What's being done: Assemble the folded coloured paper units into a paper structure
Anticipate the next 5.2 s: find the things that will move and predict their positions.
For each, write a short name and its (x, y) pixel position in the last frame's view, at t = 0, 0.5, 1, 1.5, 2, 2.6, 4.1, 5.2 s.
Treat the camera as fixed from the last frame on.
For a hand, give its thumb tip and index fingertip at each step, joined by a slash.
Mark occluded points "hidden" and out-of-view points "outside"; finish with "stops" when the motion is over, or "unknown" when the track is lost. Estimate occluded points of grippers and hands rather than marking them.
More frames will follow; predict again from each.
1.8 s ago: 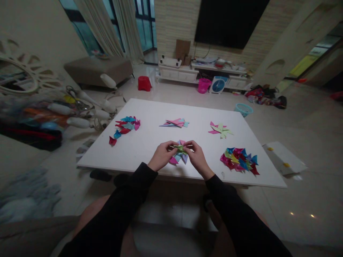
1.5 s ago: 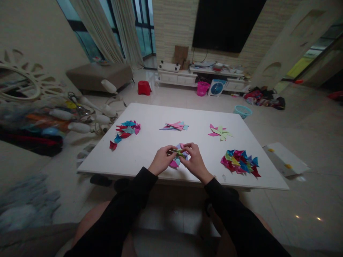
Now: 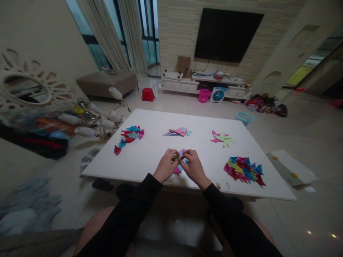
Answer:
yellow-green folded paper unit: (176, 158) (175, 158) (176, 157) (176, 159) (178, 159) (192, 154) hidden hidden
left hand: (177, 160)/(180, 158) (176, 160)/(179, 159) (177, 160)/(179, 159) (176, 161)/(179, 160) (177, 163)/(180, 161) (178, 157)/(179, 146) (173, 149)/(175, 146) (162, 145)/(164, 142)
right hand: (180, 160)/(180, 162) (180, 160)/(179, 162) (180, 160)/(179, 162) (181, 160)/(181, 159) (181, 162)/(180, 162) (194, 154)/(195, 156) (252, 160)/(252, 160) unknown

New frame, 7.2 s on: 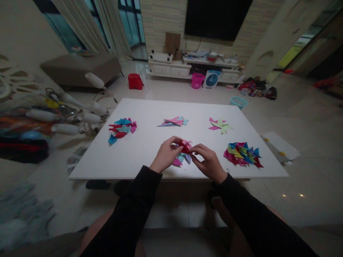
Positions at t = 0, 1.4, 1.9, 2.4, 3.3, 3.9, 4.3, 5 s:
small red folded paper unit: (185, 148) (186, 150) (187, 144) (188, 144) (194, 144) (254, 142) (254, 151) hidden
left hand: (184, 147)/(184, 142) (186, 153)/(187, 149) (192, 150)/(185, 145) (191, 149)/(184, 147) (195, 149)/(190, 146) (191, 145)/(188, 143) (186, 143)/(185, 143) (180, 143)/(180, 143)
right hand: (192, 154)/(188, 154) (190, 152)/(189, 154) (191, 148)/(192, 151) (191, 148)/(193, 151) (196, 148)/(197, 151) (259, 143)/(258, 143) (257, 149)/(258, 149) (257, 145)/(257, 145)

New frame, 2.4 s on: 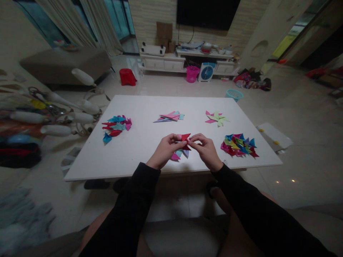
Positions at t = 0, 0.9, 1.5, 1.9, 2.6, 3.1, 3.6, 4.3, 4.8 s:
small red folded paper unit: (185, 138) (190, 138) (250, 133) (249, 142) hidden hidden hidden hidden hidden
left hand: (188, 143)/(180, 141) (192, 142)/(186, 140) (187, 138)/(185, 137) (183, 137)/(182, 137) (177, 137)/(177, 137) (182, 138)/(181, 137) (178, 138)/(180, 138) (157, 132)/(158, 130) (146, 130)/(147, 128)
right hand: (188, 142)/(190, 145) (193, 141)/(194, 144) (255, 133)/(254, 134) (253, 140)/(254, 140) (253, 136)/(253, 136) (248, 138)/(248, 138) (244, 134)/(244, 132) (129, 141)/(125, 138) (110, 152)/(106, 147)

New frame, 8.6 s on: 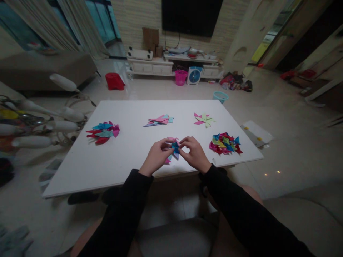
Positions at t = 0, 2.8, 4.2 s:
large red folded paper unit: (94, 132) (109, 150) (183, 155)
left hand: (176, 150)/(177, 142) (106, 128)/(107, 131) unknown
right hand: (179, 149)/(179, 151) (123, 142)/(127, 143) (186, 144)/(190, 140)

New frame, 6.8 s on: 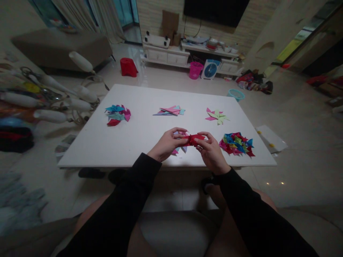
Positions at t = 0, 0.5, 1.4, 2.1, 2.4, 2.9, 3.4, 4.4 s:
large red folded paper unit: (192, 140) (192, 140) (193, 140) (191, 140) (191, 141) (191, 141) (190, 140) (176, 144)
left hand: (190, 140)/(188, 132) (190, 140)/(187, 132) (189, 138)/(187, 132) (188, 138)/(187, 133) (188, 138)/(186, 133) (190, 138)/(187, 133) (188, 136)/(184, 131) (176, 143)/(180, 135)
right hand: (195, 139)/(200, 135) (195, 139)/(199, 135) (197, 137)/(202, 133) (194, 139)/(199, 135) (194, 140)/(199, 135) (192, 141)/(198, 135) (194, 140)/(200, 134) (193, 149)/(188, 144)

